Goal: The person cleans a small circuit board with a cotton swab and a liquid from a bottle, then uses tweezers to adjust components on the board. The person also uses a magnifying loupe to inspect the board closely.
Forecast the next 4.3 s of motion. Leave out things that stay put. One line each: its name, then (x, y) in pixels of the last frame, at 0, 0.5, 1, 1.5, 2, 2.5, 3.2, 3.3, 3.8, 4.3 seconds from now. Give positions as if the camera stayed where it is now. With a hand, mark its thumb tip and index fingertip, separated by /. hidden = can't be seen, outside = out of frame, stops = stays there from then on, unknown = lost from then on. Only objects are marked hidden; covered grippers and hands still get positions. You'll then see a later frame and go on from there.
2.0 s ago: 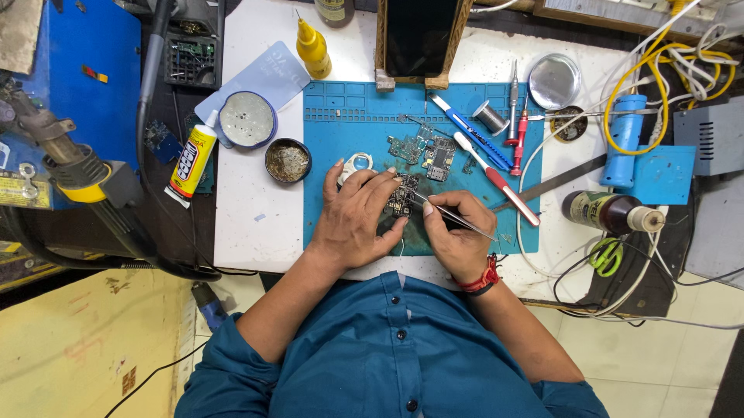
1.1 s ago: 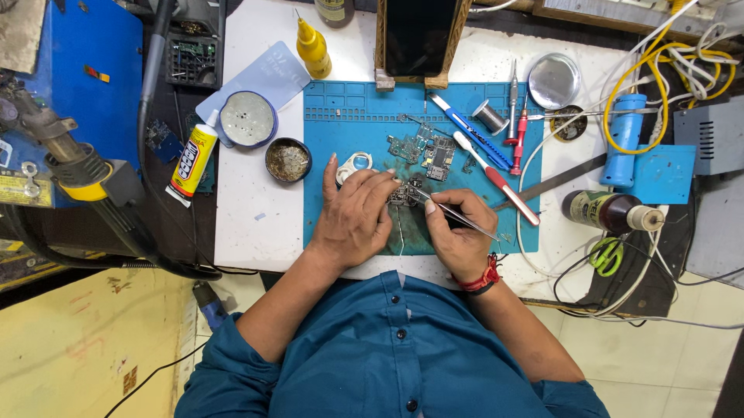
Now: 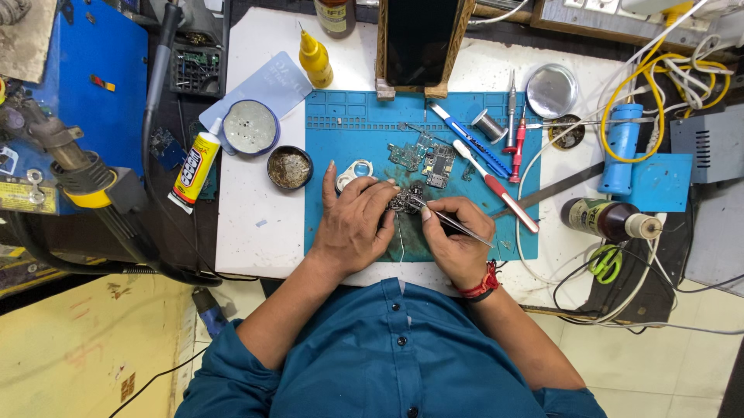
white magnifying loupe: (355, 173) (355, 173) (355, 173) (355, 173) (355, 173) (353, 174) (392, 201) (394, 203) (397, 203) (403, 208)
brown bottle with white cap: (609, 218) (609, 218) (609, 218) (609, 218) (609, 218) (609, 218) (609, 218) (609, 218) (609, 218) (553, 216)
left hand: (391, 214)/(393, 189) (392, 213)/(395, 188) (392, 212)/(395, 188) (392, 212)/(395, 189) (390, 214)/(393, 188) (358, 190)/(336, 161) (393, 216)/(385, 189) (394, 217)/(387, 191) (395, 218)/(389, 192) (414, 250)/(397, 192)
right hand: (426, 209)/(432, 204) (426, 208)/(432, 204) (426, 208)/(432, 204) (426, 208)/(432, 204) (429, 206)/(436, 202) (430, 205)/(437, 198) (430, 206)/(437, 200) (430, 204)/(437, 200) (636, 265)/(627, 253) (512, 208)/(551, 184)

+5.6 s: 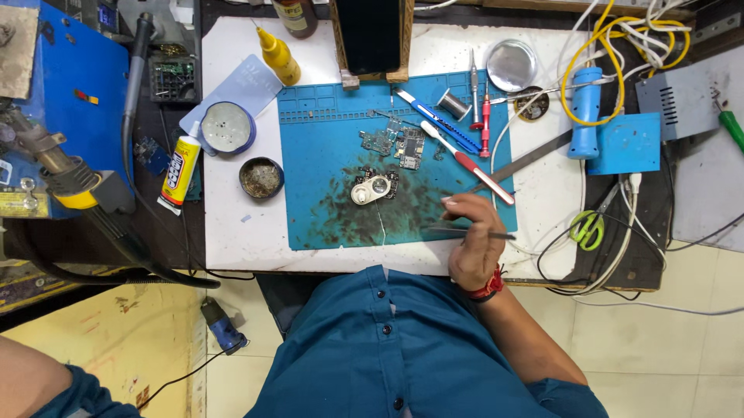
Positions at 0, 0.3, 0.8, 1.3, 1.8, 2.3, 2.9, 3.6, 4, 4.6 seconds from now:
metal tweezers: (471, 232) (473, 227) (445, 190) (438, 194) stops
left hand: (64, 233)/(25, 234) (148, 203)/(100, 187) (381, 206)/(368, 172) (377, 203)/(370, 174) (378, 205)/(370, 179) stops
right hand: (478, 221)/(449, 204) (447, 209)/(445, 204) (423, 184)/(423, 172) (415, 188)/(421, 180) (410, 191)/(416, 184) stops

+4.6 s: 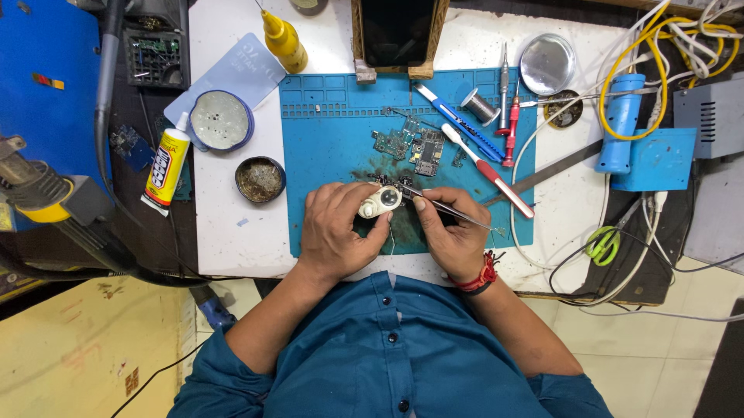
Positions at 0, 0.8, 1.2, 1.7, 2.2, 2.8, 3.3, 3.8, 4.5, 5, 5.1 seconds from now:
metal tweezers: (449, 210) (446, 211) (448, 207) (458, 204) (440, 215) (433, 209) (460, 196) (451, 197) (454, 201) (452, 204) (451, 206)
white magnifying loupe: (380, 202) (380, 203) (379, 200) (365, 181) (338, 156) stops
small dark tin of brown flux: (259, 180) (259, 180) (259, 180) (259, 180) (259, 180) (259, 180) (259, 180) (254, 171) (287, 105) stops
blue tin of white paste: (221, 121) (221, 121) (221, 121) (221, 121) (221, 121) (221, 121) (221, 121) (221, 121) (218, 112) (229, 145) (295, 191)
left hand: (385, 215)/(376, 190) (385, 216)/(376, 189) (385, 214)/(376, 188) (368, 196)/(355, 166) (386, 222)/(388, 208) (394, 232)/(389, 221) (369, 222)/(355, 211) (284, 173)/(224, 139) (251, 136)/(174, 93) (270, 156)/(198, 120) (323, 205)/(269, 162)
right hand: (420, 200)/(427, 193) (418, 201)/(426, 194) (421, 198)/(428, 191) (439, 195)/(441, 187) (416, 218)/(429, 203) (428, 210)/(437, 199) (445, 201)/(457, 189) (432, 197)/(445, 181) (434, 198)/(448, 187) (433, 198)/(447, 192) (431, 202)/(445, 195)

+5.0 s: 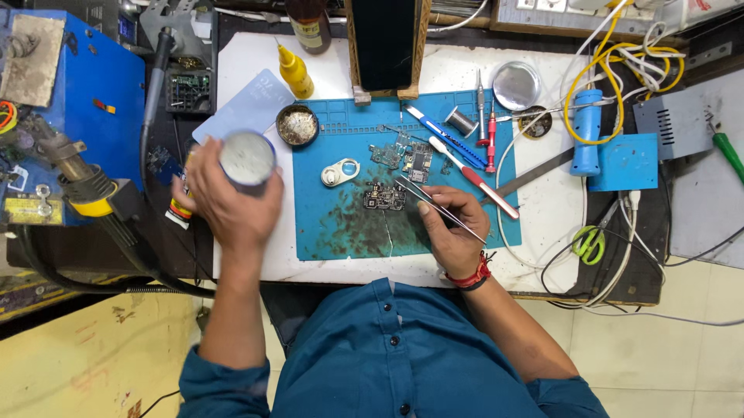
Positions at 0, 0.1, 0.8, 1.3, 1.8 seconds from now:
metal tweezers: (442, 210) (440, 212) (426, 230) (425, 230) (451, 219)
blue tin of white paste: (248, 160) (303, 199) (367, 221) (369, 223) (295, 190)
left hand: (281, 173)/(223, 141) (327, 214)/(280, 175) (383, 242)/(349, 201) (384, 242)/(351, 202) (325, 207)/(276, 174)
right hand: (425, 206)/(436, 199) (423, 209)/(434, 202) (403, 223)/(411, 220) (404, 224)/(412, 220) (431, 217)/(438, 211)

